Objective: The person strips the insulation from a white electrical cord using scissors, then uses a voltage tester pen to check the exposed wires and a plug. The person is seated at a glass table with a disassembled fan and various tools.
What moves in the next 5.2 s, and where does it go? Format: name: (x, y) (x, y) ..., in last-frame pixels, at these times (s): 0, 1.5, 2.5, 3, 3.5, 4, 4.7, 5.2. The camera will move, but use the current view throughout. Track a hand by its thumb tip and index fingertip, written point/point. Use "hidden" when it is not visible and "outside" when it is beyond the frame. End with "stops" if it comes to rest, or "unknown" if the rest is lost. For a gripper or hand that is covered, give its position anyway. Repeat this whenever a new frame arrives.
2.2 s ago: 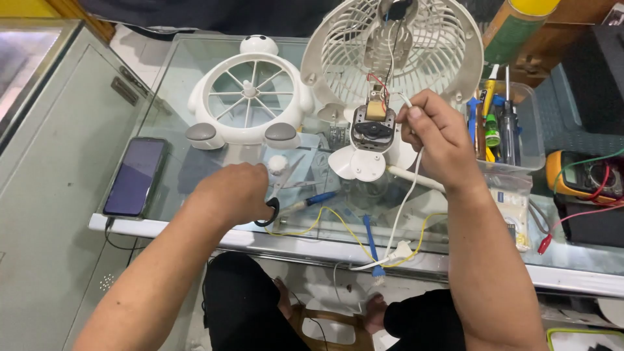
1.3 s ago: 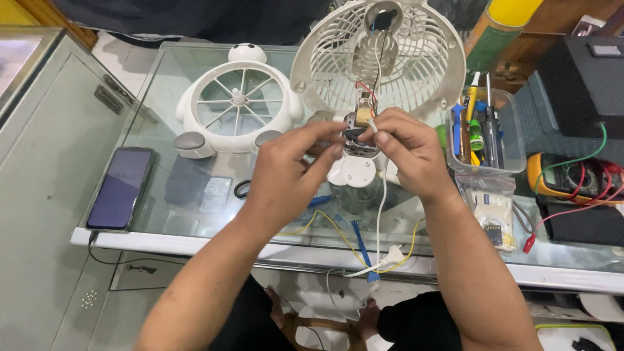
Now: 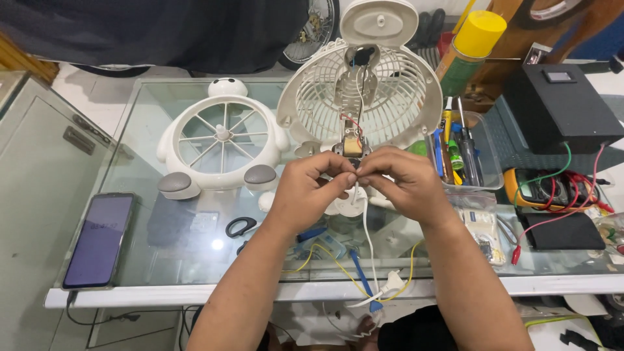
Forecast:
white electrical cord with plug: (367, 226) (363, 246) (371, 301) (380, 326) (369, 280) (365, 274) (362, 275) (382, 270)
left hand: (353, 176)/(354, 174) (359, 200)/(340, 210) (367, 308)/(350, 331) (382, 325)/outside (356, 267)/(341, 302) (359, 259)/(342, 299) (329, 264)/(339, 272) (295, 291)/(304, 295)
right hand: (360, 174)/(358, 172) (365, 197)/(370, 212) (372, 317)/(380, 338) (392, 346)/outside (434, 285)/(378, 313) (364, 284)/(365, 259) (364, 271)/(359, 265) (380, 276)/(374, 272)

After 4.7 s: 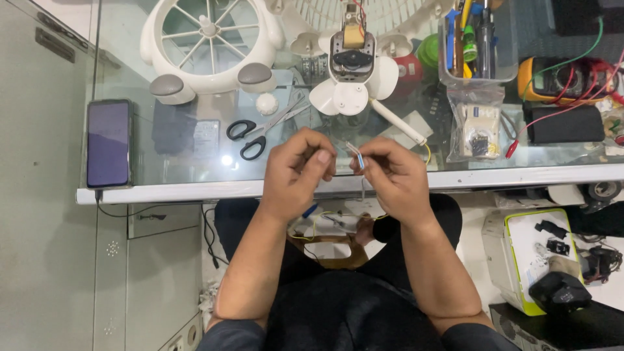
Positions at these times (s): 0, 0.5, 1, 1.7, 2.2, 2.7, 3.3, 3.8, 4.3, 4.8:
white electrical cord with plug: (359, 161) (378, 157) (354, 216) (309, 172) (313, 171) (325, 161) (352, 184) (361, 195) stops
white voltage tester pen with yellow wire: (398, 122) (398, 122) (398, 122) (502, 65) outside (462, 19) (453, 19) stops
left hand: (326, 147)/(336, 156) (296, 176)/(305, 180) (352, 215)/(360, 207) (316, 177)/(328, 181) (319, 177)/(324, 193) (327, 173)/(338, 175) (346, 188)/(348, 182) (348, 196)/(349, 188) (343, 199)/(347, 193) (345, 204)/(350, 198)
right hand: (361, 158)/(356, 152) (376, 162)/(371, 159) (359, 203)/(351, 199) (503, 96)/(516, 86) outside (462, 28)/outside (353, 178)/(350, 172) (358, 189)/(357, 187) (361, 190)/(355, 196) (361, 188)/(359, 200)

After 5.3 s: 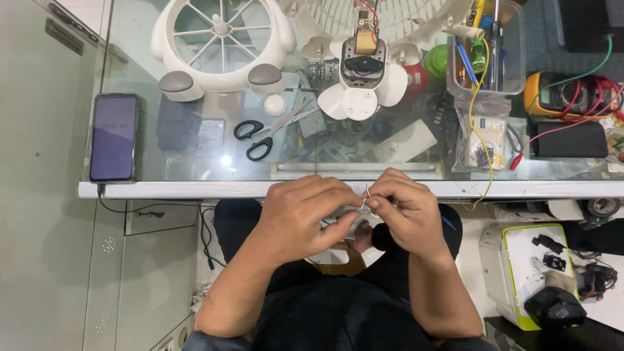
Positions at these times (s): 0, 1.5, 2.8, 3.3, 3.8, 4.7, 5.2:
white electrical cord with plug: (366, 203) (358, 193) (362, 184) (361, 189) (357, 183) (359, 185) (353, 187)
left hand: (357, 211)/(362, 204) (348, 186)/(354, 172) (353, 186)/(358, 180) (345, 185)/(351, 185) (348, 180)/(350, 178) (351, 190)/(350, 193) (349, 178)/(355, 171)
right hand: (367, 194)/(364, 204) (363, 196)/(346, 205) (366, 188)/(347, 190) (350, 191)/(346, 170) (359, 183)/(355, 191) (365, 181)/(357, 190) (358, 187)/(354, 198)

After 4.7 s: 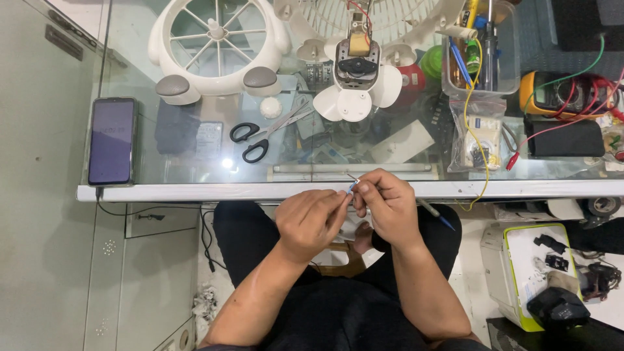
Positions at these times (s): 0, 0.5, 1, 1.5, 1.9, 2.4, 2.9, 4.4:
black-handled scissors: (267, 131) (267, 131) (267, 131) (266, 133) (261, 132) (327, 148) (358, 147) (361, 166)
white electrical cord with plug: (355, 185) (349, 187) (360, 181) (373, 150) (372, 152) (382, 131) (383, 137) (385, 163)
left hand: (347, 190)/(346, 193) (344, 178)/(350, 171) (315, 157)/(318, 158) (255, 155)/(249, 130) (247, 158)/(244, 138) (338, 170)/(332, 148) (354, 172)/(347, 142) (364, 192)/(359, 172)
right hand: (361, 181)/(353, 190) (354, 188)/(350, 199) (365, 182)/(361, 191) (376, 152)/(369, 152) (375, 154)/(368, 155) (382, 132)/(377, 131) (386, 139)/(376, 129) (376, 157)/(384, 176)

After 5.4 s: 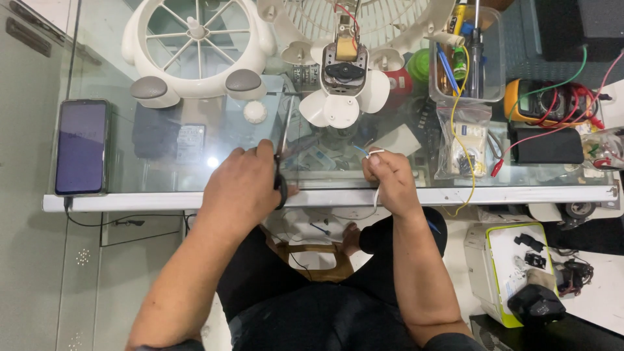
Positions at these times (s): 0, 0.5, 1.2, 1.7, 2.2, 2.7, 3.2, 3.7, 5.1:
black-handled scissors: (280, 161) (275, 159) (271, 151) (271, 151) (271, 151) (273, 152) (256, 157) (329, 190) (338, 214)
white electrical cord with plug: (374, 156) (373, 151) (354, 182) (351, 194) (375, 188) (366, 189) (372, 188) (370, 195) (361, 205)
left hand: (289, 193)/(266, 162) (246, 183)/(248, 153) (341, 186)/(354, 163) (341, 181)/(339, 182) (320, 154)/(335, 138) (267, 176)/(257, 145) (257, 184)/(250, 155) (321, 208)/(326, 168) (329, 237)/(337, 211)
right hand: (372, 153)/(377, 180) (376, 153)/(383, 177) (358, 182)/(374, 207) (362, 193)/(370, 222) (381, 191)/(373, 216) (372, 194)/(369, 189) (382, 187)/(384, 182) (378, 193)/(377, 189) (354, 208)/(373, 196)

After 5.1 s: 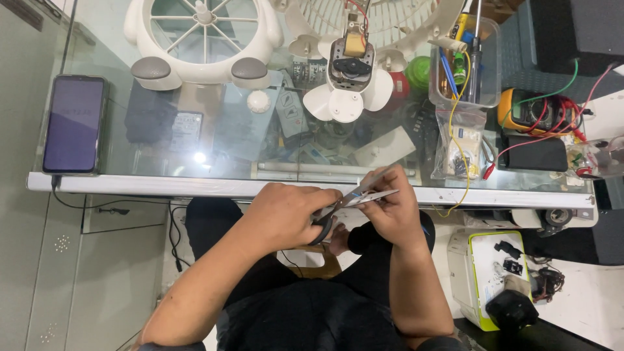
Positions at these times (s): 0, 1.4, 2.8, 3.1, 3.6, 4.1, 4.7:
black-handled scissors: (343, 202) (331, 191) (340, 198) (344, 206) (330, 200) (301, 164) (338, 155)
white electrical cord with plug: (363, 197) (365, 196) (357, 203) (363, 203) (377, 206) (375, 190) (354, 191)
left hand: (330, 227)/(338, 202) (339, 219)/(335, 196) (320, 211)/(333, 189) (329, 232)/(338, 207) (336, 227)/(329, 211) (314, 183)/(312, 170) (347, 182)/(348, 162)
right hand: (356, 199)/(374, 189) (350, 203)/(360, 208) (356, 204)/(354, 219) (352, 202)/(361, 222) (345, 212)/(368, 221) (353, 182)/(356, 200) (352, 191)/(358, 187)

